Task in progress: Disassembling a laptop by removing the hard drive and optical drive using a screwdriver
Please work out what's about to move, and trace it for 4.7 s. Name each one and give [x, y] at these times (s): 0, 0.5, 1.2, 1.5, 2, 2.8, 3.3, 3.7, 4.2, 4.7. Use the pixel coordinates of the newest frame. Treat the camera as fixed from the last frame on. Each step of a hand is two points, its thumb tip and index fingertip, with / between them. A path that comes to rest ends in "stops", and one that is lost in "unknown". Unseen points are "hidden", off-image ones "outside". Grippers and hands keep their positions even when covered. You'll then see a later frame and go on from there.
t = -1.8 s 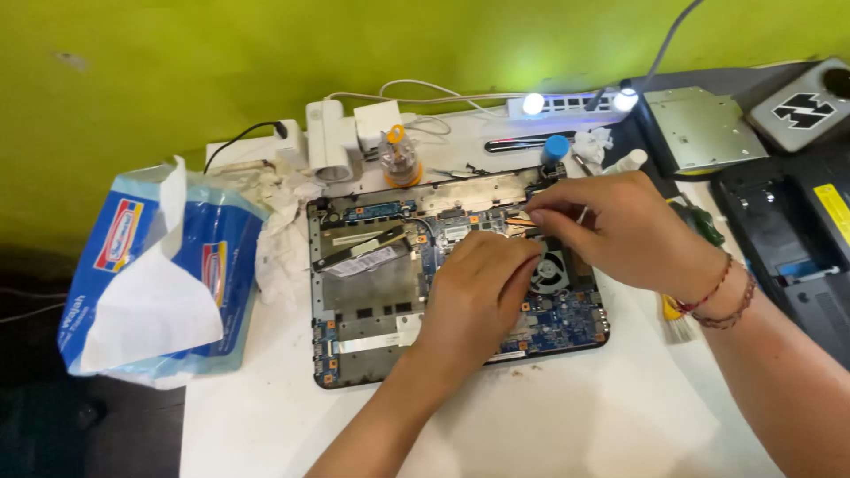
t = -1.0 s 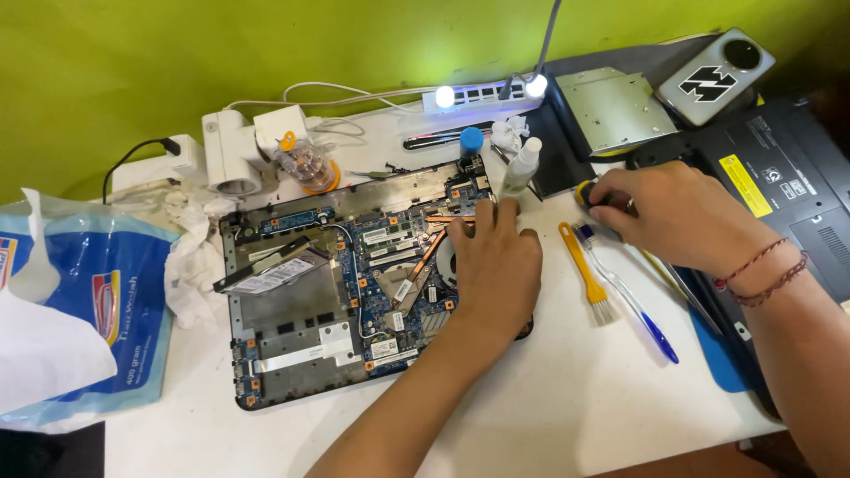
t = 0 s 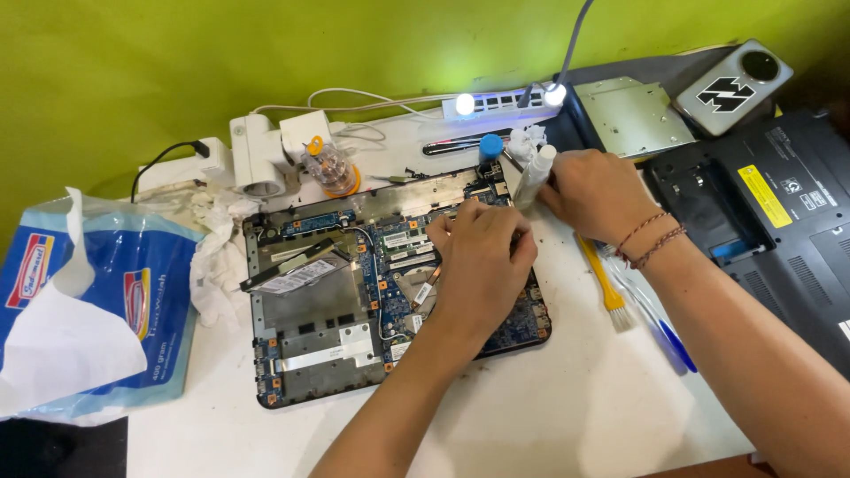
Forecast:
silver precision screwdriver: [515, 163] [512, 162] [527, 149] [534, 143] [627, 79] [327, 192] [328, 198] [338, 198] [304, 192] [298, 195]
left hand: [523, 234]/[522, 238] [509, 236]/[514, 224] [504, 237]/[506, 227] [501, 227]/[504, 219] [459, 235]/[466, 229] [320, 260]/[297, 264] [309, 262]/[288, 269] [316, 259]/[292, 260] [310, 257]/[295, 255] [310, 256]/[294, 256]
right hand: [543, 186]/[565, 189] [532, 184]/[563, 190] [535, 181]/[560, 179] [550, 171]/[566, 170] [629, 111]/[622, 130] [322, 218]/[332, 202] [321, 220]/[332, 210] [329, 223]/[340, 208] [305, 228]/[309, 131] [306, 223]/[310, 138]

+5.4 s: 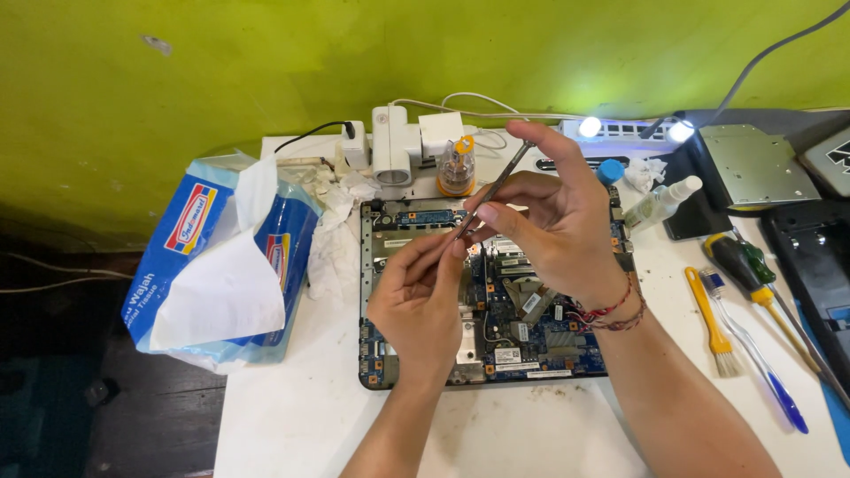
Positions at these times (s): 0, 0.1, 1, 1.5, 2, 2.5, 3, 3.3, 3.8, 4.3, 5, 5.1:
silver precision screwdriver: [494, 187] [495, 187] [490, 186] [484, 189] [475, 196] [468, 202] [456, 212] [453, 213] [455, 214] [450, 216] [448, 218] [445, 223]
left hand: [460, 247]/[442, 233] [461, 248]/[443, 233] [410, 238]/[414, 232] [451, 253]/[440, 240] [446, 245]/[439, 245] stops
right hand: [484, 213]/[509, 131] [483, 213]/[507, 132] [480, 208]/[501, 130] [475, 210]/[492, 139] [466, 216]/[478, 148] [463, 219]/[464, 157] [460, 227]/[449, 176] [455, 226]/[447, 190] [453, 223]/[453, 192] [450, 225]/[443, 201] [451, 221]/[444, 202] [455, 225]/[440, 207]

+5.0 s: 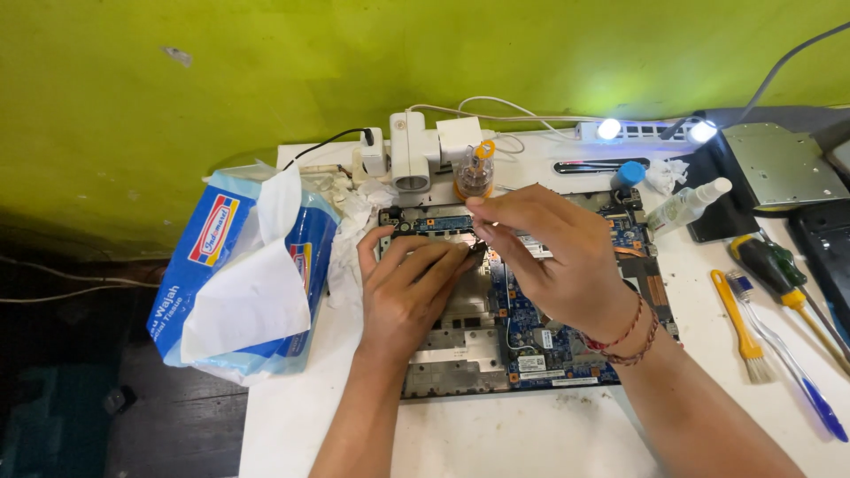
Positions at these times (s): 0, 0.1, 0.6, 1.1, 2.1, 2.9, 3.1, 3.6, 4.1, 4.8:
silver precision screwdriver: [478, 226] [475, 230] [473, 228] [475, 226] [474, 233] [473, 236] [514, 218] [509, 213] hidden hidden
left hand: [470, 253]/[463, 254] [472, 253]/[465, 252] [469, 250]/[462, 249] [469, 252]/[460, 251] [470, 251]/[461, 251] [469, 252]/[460, 252] [471, 254]/[457, 253] [467, 256]/[449, 255] [451, 276]/[428, 245] [440, 273]/[433, 256]
right hand: [482, 228]/[474, 209] [486, 232]/[469, 215] [486, 230]/[467, 211] [484, 225]/[472, 204] [479, 231]/[472, 217] [477, 234]/[474, 229] [524, 193]/[508, 185] [483, 260]/[473, 242] [480, 262]/[475, 237] [481, 262]/[474, 233]

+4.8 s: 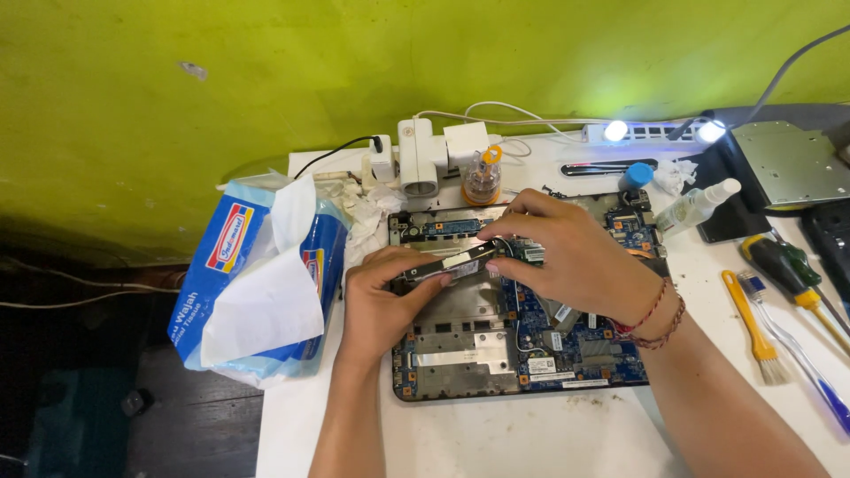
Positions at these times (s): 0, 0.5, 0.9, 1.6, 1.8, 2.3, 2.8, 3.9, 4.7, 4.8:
silver precision screwdriver: hidden hidden hidden hidden hidden [515, 230] [540, 192] [674, 193] [726, 259] [727, 256]
left hand: [448, 277]/[441, 260] [449, 282]/[443, 266] [449, 284]/[442, 267] [449, 283]/[442, 268] [448, 283]/[441, 267] [448, 283]/[439, 261] [450, 285]/[441, 258] [620, 307]/[620, 294] [713, 336]/[693, 294] [713, 337]/[693, 294]
right hand: [489, 267]/[482, 237] [490, 264]/[482, 250] [488, 268]/[484, 251] [492, 269]/[489, 248] [494, 268]/[488, 236] [527, 234]/[481, 206] [535, 199]/[526, 182] [673, 188]/[660, 188] [737, 249]/[727, 240] [742, 245]/[732, 239]

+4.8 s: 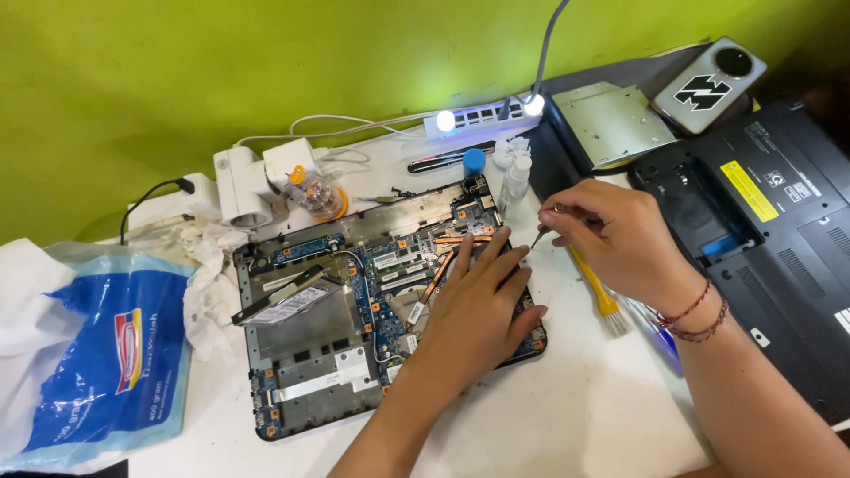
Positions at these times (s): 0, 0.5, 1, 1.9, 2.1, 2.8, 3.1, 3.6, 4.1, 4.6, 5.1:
silver precision screwdriver: [542, 230] [527, 233] [454, 235] [240, 266] [240, 266] [245, 268] [238, 271] [238, 273] [238, 267] [253, 262] [255, 263]
left hand: [546, 309]/[529, 270] [511, 284]/[497, 235] [440, 279]/[445, 261] [254, 306]/[241, 297] [251, 308]/[239, 299] [252, 307]/[232, 302] [247, 313]/[225, 308] [238, 313]/[221, 316] [231, 319]/[209, 329] [239, 315]/[212, 324] [250, 314]/[225, 316]
right hand: [550, 217]/[544, 212] [536, 220]/[531, 222] [458, 221]/[459, 218] [232, 251]/[239, 248] [232, 252]/[241, 247] [243, 250]/[244, 245] [234, 255]/[244, 253] [238, 253]/[245, 247] [231, 243]/[248, 249] [251, 230]/[270, 244] [252, 231]/[266, 239]

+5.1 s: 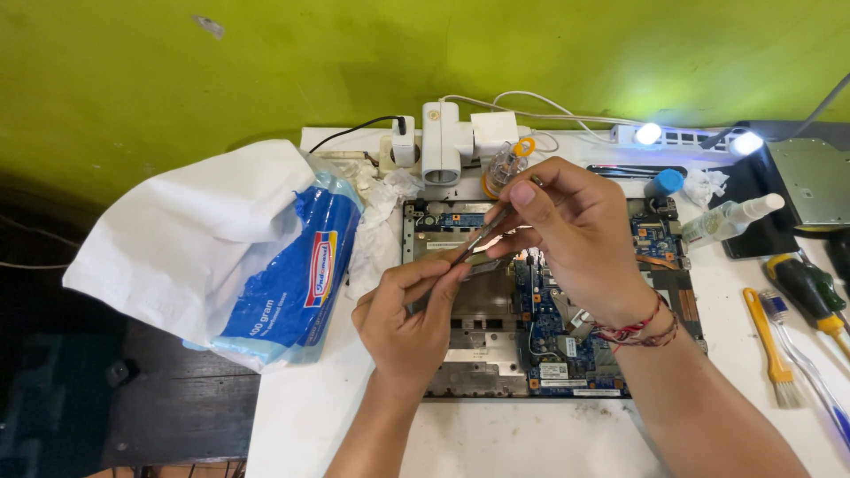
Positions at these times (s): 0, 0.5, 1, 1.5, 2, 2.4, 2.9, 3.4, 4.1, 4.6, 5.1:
silver precision screwdriver: [494, 222] [488, 225] [488, 227] [480, 224] [468, 232] [460, 239] [450, 248] hidden hidden hidden hidden
hard drive in metal bracket: [464, 272] [463, 271] [463, 270] [464, 267] [451, 270] [444, 273] [438, 276] [426, 278] stops
left hand: [464, 270]/[443, 265] [458, 264]/[436, 247] [460, 262]/[438, 238] [499, 286]/[436, 225] [473, 273]/[453, 249] [467, 276]/[457, 255] [467, 278]/[459, 256] [463, 277]/[457, 254] [457, 271]/[455, 250] stops
right hand: [516, 190]/[504, 201] [513, 188]/[501, 197] [511, 193]/[511, 204] [504, 182]/[498, 199] [479, 215]/[472, 215] [464, 226]/[459, 224] [439, 257]/[439, 210] [419, 253]/[405, 228] [425, 253]/[415, 237] [426, 252]/[412, 228] [421, 260]/[423, 242]

